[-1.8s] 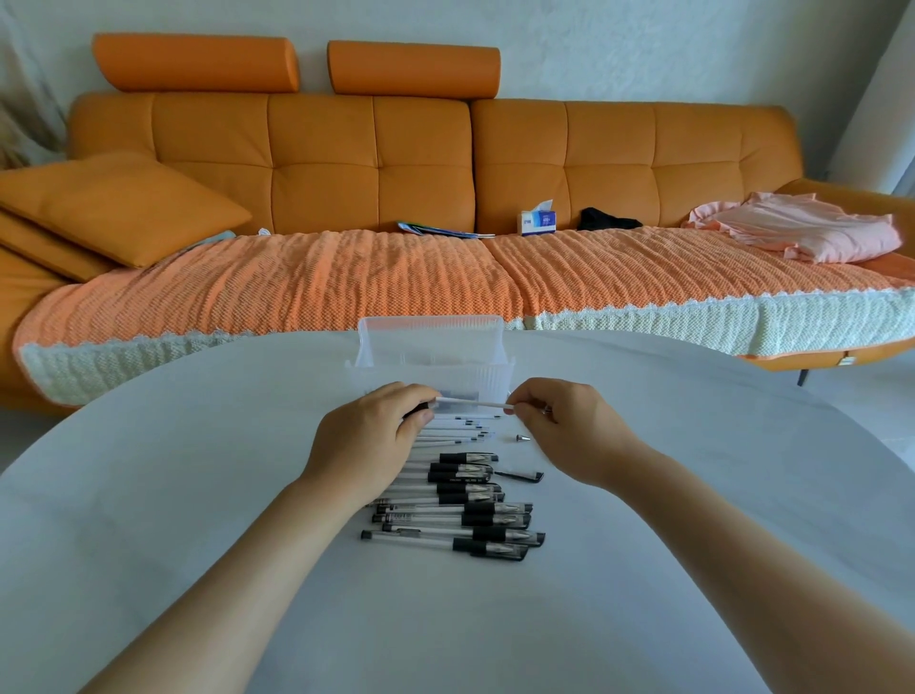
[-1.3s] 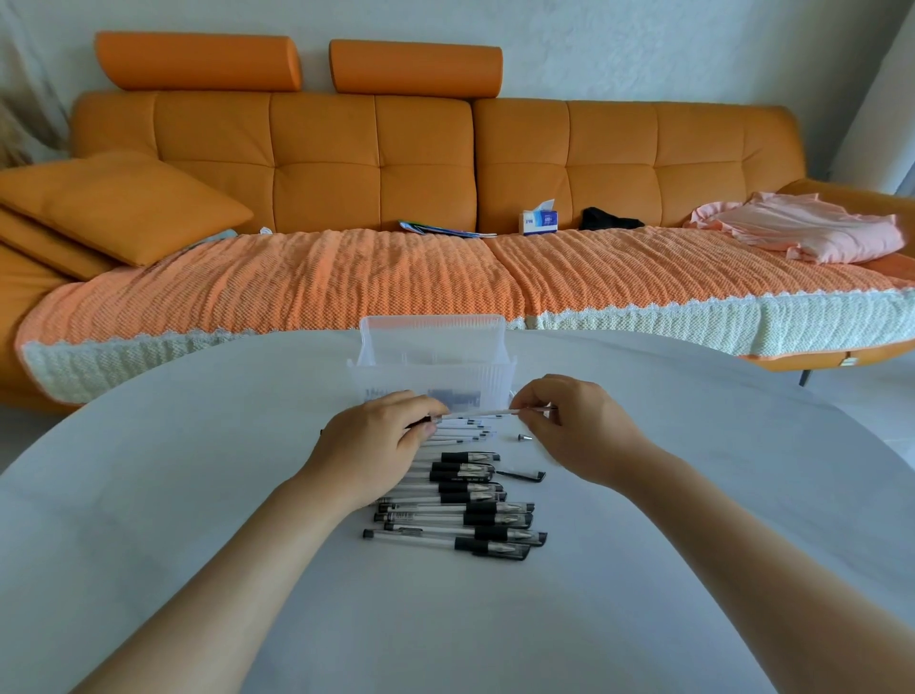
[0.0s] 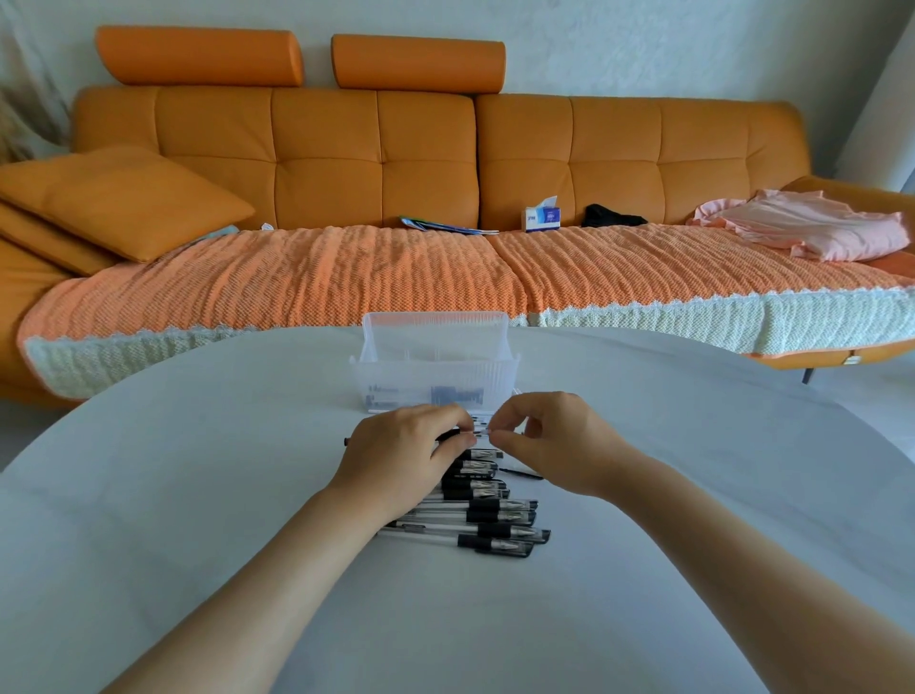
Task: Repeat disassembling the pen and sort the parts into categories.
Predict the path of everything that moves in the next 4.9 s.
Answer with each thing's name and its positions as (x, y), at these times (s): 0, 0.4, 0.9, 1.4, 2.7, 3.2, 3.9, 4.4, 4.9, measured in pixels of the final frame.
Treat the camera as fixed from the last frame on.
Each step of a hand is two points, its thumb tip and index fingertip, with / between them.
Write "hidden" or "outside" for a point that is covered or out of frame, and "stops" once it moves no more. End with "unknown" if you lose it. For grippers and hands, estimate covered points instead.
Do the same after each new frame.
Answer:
clear pen barrel with black grip: (443, 435) (454, 437) (498, 437) (474, 424) (453, 426) (459, 429) (465, 428) (472, 433) (476, 431)
silver pen tip cone: (527, 435) (527, 435) (527, 435) (527, 435) (498, 421) (492, 428) (492, 428) (499, 434) (502, 432)
left hand: (474, 435)/(467, 432) (483, 434)/(484, 432) (521, 436)/(522, 441) (498, 419)/(504, 421) (478, 424)/(481, 422) (482, 431)/(486, 418) (484, 435)/(482, 432) (488, 438)/(492, 434) (488, 436)/(493, 433)
right hand: (495, 430)/(491, 433) (500, 435)/(498, 442) (540, 435)/(540, 455) (542, 442)/(543, 439) (501, 422)/(505, 419) (493, 433)/(494, 426) (495, 427)/(499, 433) (500, 436)/(503, 438) (505, 430)/(503, 439)

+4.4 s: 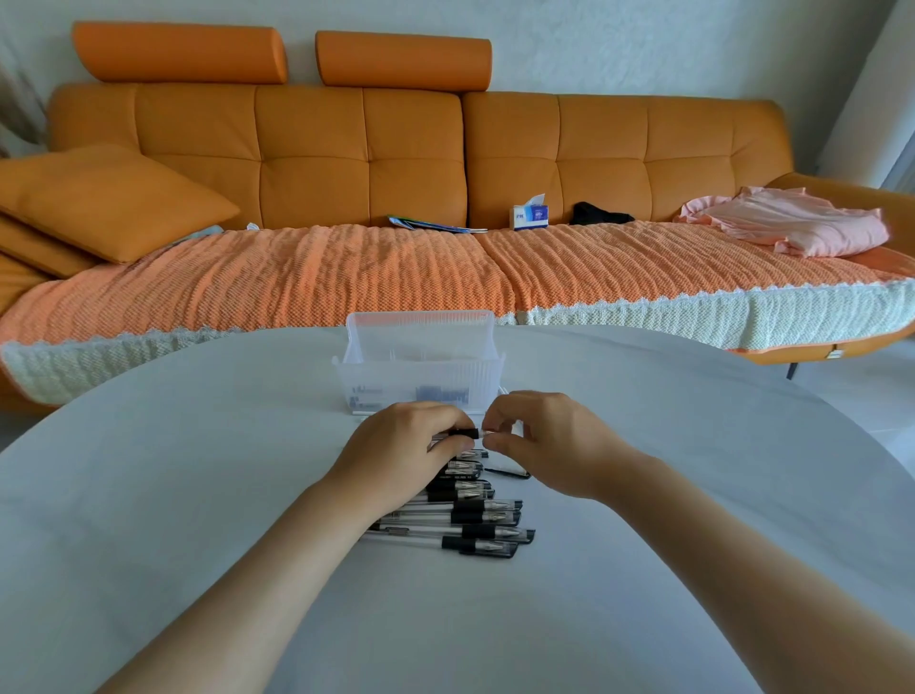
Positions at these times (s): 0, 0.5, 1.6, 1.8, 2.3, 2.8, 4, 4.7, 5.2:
clear pen cap with black clip: (508, 471) (508, 471) (518, 443) (514, 440) (510, 436) (494, 435) hidden hidden hidden
left hand: (472, 438)/(476, 434) (472, 436)/(477, 433) (465, 438)/(468, 431) (463, 437)/(466, 431) (464, 435)/(466, 437) (464, 435)/(470, 428) (401, 385)/(404, 340) (450, 403)/(445, 335) (533, 417)/(549, 404)
right hand: (484, 436)/(487, 438) (490, 430)/(487, 438) (509, 448)/(514, 437) (505, 444)/(511, 435) (491, 434)/(492, 436) (484, 430)/(476, 447) (449, 355)/(428, 347) (516, 405)/(506, 413) (587, 401)/(573, 401)

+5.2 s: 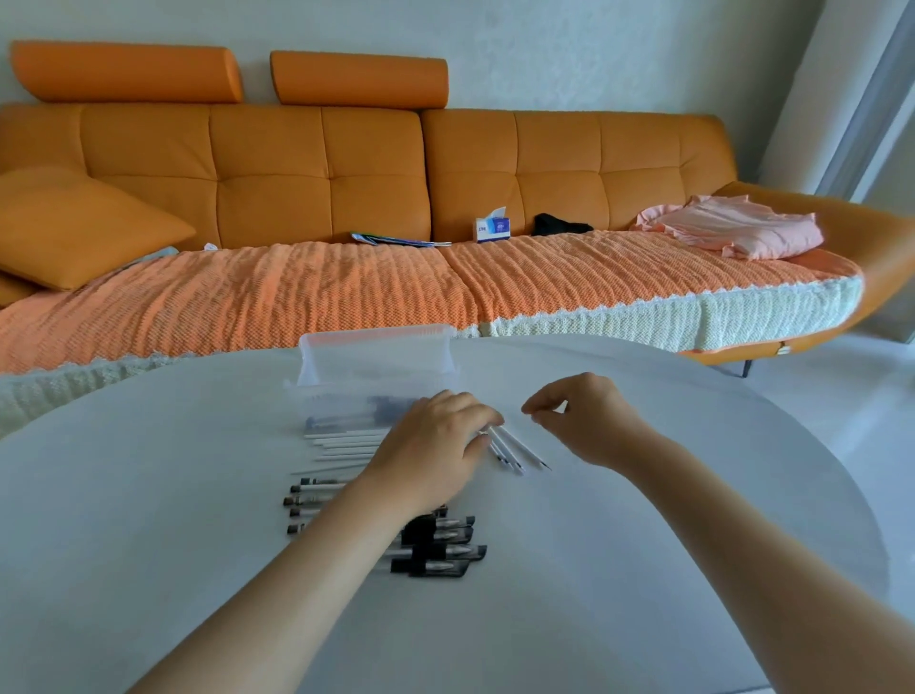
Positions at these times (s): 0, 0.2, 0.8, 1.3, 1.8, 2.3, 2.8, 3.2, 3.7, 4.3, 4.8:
white ink refill: (523, 446) (523, 446) (559, 438) (571, 436) (576, 438) (578, 436) (516, 423) (490, 409) stops
clear pen cap with black clip: (425, 472) (425, 472) (425, 472) (425, 472) (425, 472) (425, 472) (425, 472) (425, 472) (430, 451) (425, 453) (416, 458)
left hand: (485, 431)/(500, 417) (523, 428)/(537, 427) (553, 432)/(556, 438) (562, 427)/(565, 432) (568, 427)/(570, 433) (569, 427)/(573, 433) (485, 442)/(494, 429) (389, 463)/(396, 453) (384, 458)/(389, 451) (399, 459)/(394, 447) (402, 460)/(399, 451)
right hand: (539, 412)/(525, 413) (559, 438)/(553, 433) (594, 444)/(587, 446) (600, 439)/(587, 443) (604, 438)/(591, 446) (590, 428)/(591, 440) (527, 440)/(535, 444) (444, 452)/(433, 446) (437, 439)/(434, 449) (413, 452)/(412, 450) (411, 459)/(433, 472)

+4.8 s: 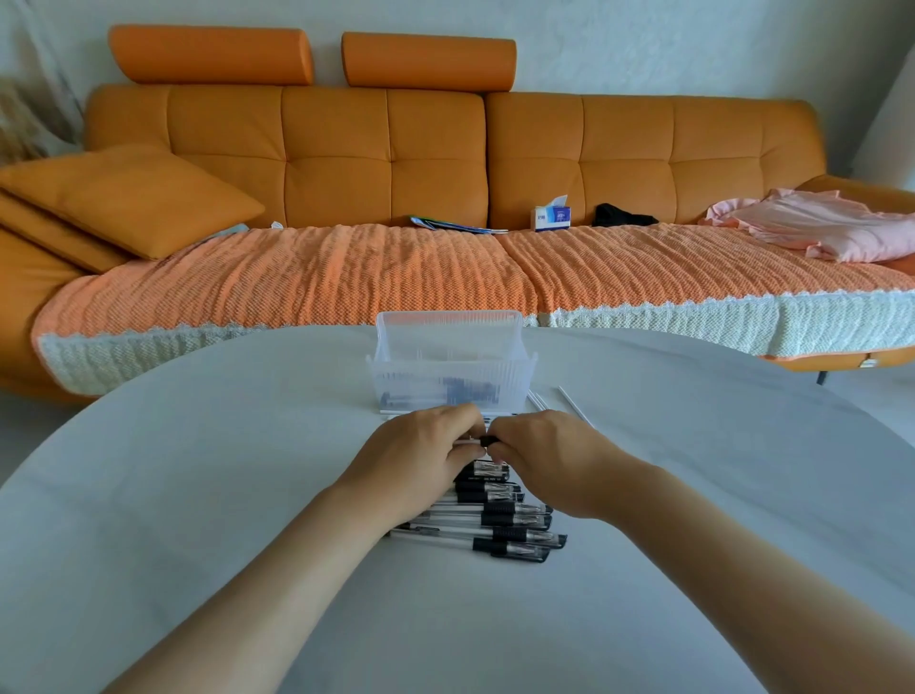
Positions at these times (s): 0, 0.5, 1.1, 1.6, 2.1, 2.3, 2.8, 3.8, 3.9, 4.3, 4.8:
clear pen barrel with black grip: (476, 441) (476, 437) (458, 429) (474, 443) (481, 443) (486, 446) (487, 445) (488, 444) (475, 445) (451, 430) (416, 401)
clear pen cap with black clip: (496, 441) (492, 436) (540, 438) (533, 478) stops
silver pen tip cone: hidden hidden (491, 427) (507, 442) (507, 444) (507, 448) (510, 445) (510, 444) (513, 445) hidden hidden
white ink refill: hidden hidden hidden hidden hidden hidden hidden hidden (502, 445) (491, 429) (483, 422)
left hand: (483, 442)/(479, 433) (482, 439)/(473, 444) (457, 432)/(454, 428) (472, 442)/(470, 436) (481, 444)/(477, 438) (481, 441)/(481, 440) (480, 439)/(478, 438) (483, 436)/(470, 450) (490, 446)/(478, 440) (464, 429)/(459, 435) (433, 417)/(435, 399)
right hand: (490, 442)/(509, 456) (488, 437)/(504, 453) (539, 434)/(524, 437) (523, 449)/(516, 427) (506, 436)/(502, 446) (500, 445)/(502, 443) (501, 460)/(505, 435) (500, 450)/(508, 442) (502, 450)/(510, 441) (519, 427)/(512, 435) (537, 421)/(533, 432)

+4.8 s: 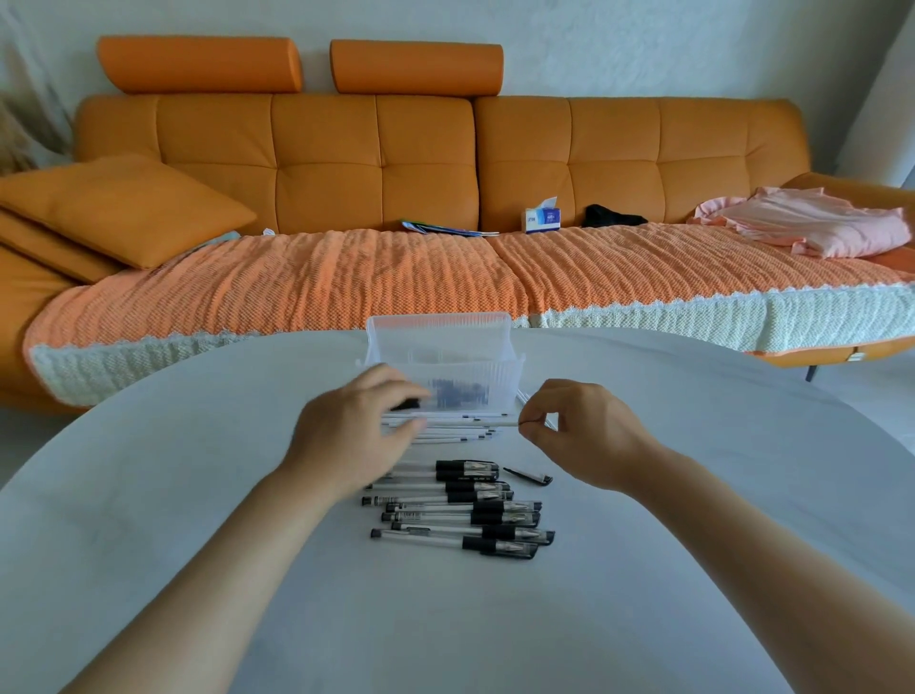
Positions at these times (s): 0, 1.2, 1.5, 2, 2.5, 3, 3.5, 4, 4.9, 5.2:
clear pen barrel with black grip: (405, 403) (556, 415) (555, 432) (562, 435) (548, 424) (425, 426) (424, 437) (432, 427) (420, 411) (418, 414)
white ink refill: (472, 422) (606, 402) (590, 414) hidden hidden hidden hidden hidden hidden hidden
white ink refill: hidden hidden hidden hidden hidden hidden (452, 437) (454, 431) (477, 408) (474, 409)
left hand: (422, 418)/(424, 401) (561, 413)/(566, 406) (563, 433)/(560, 432) (575, 435)/(584, 419) (552, 422)/(568, 399) (437, 425)/(441, 420) (438, 439)/(440, 434) (451, 432)/(446, 424) (436, 408)/(445, 396) (434, 409)/(445, 397)
right hand: (524, 420)/(521, 431) (639, 420)/(644, 430) (612, 428)/(610, 437) (594, 434)/(589, 432) (585, 433)/(575, 422) (489, 427)/(477, 419) (458, 437)/(457, 438) (480, 417)/(482, 422) (540, 402)/(517, 407) (536, 402)/(515, 409)

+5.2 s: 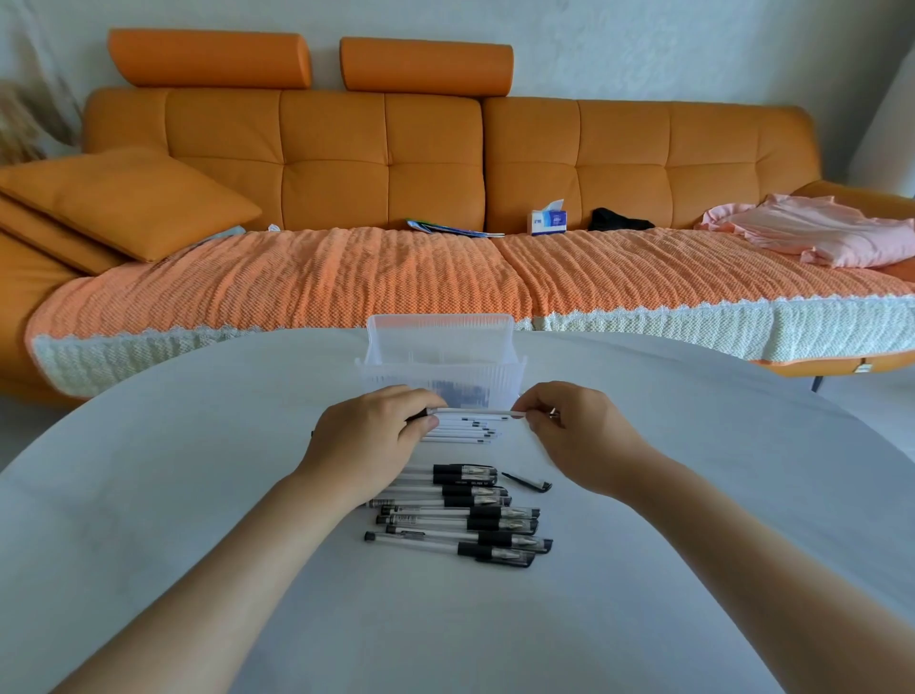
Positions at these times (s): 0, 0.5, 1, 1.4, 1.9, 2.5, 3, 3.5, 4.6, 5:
clear pen barrel with black grip: (416, 415) (406, 423) (419, 429) (432, 441) (440, 445) (456, 446) (502, 441) (534, 454) (499, 442) (484, 440)
white ink refill: (473, 412) (475, 417) (483, 427) (472, 444) (473, 446) (488, 449) (531, 452) (574, 455) (527, 441) (516, 438)
left hand: (432, 411)/(444, 399) (436, 417)/(445, 409) (451, 428)/(454, 426) (470, 442)/(466, 427) (478, 449)/(476, 431) (489, 451)/(485, 446) (539, 436)/(541, 444) (568, 444)/(567, 461) (520, 445)/(525, 438) (507, 441)/(511, 436)
right hand: (537, 407)/(515, 413) (530, 412)/(511, 417) (497, 436)/(487, 413) (487, 446)/(481, 441) (485, 445)/(478, 445) (498, 446)/(492, 460) (552, 438)/(548, 456) (584, 449)/(580, 462) (591, 447)/(588, 450) (531, 444)/(534, 439)

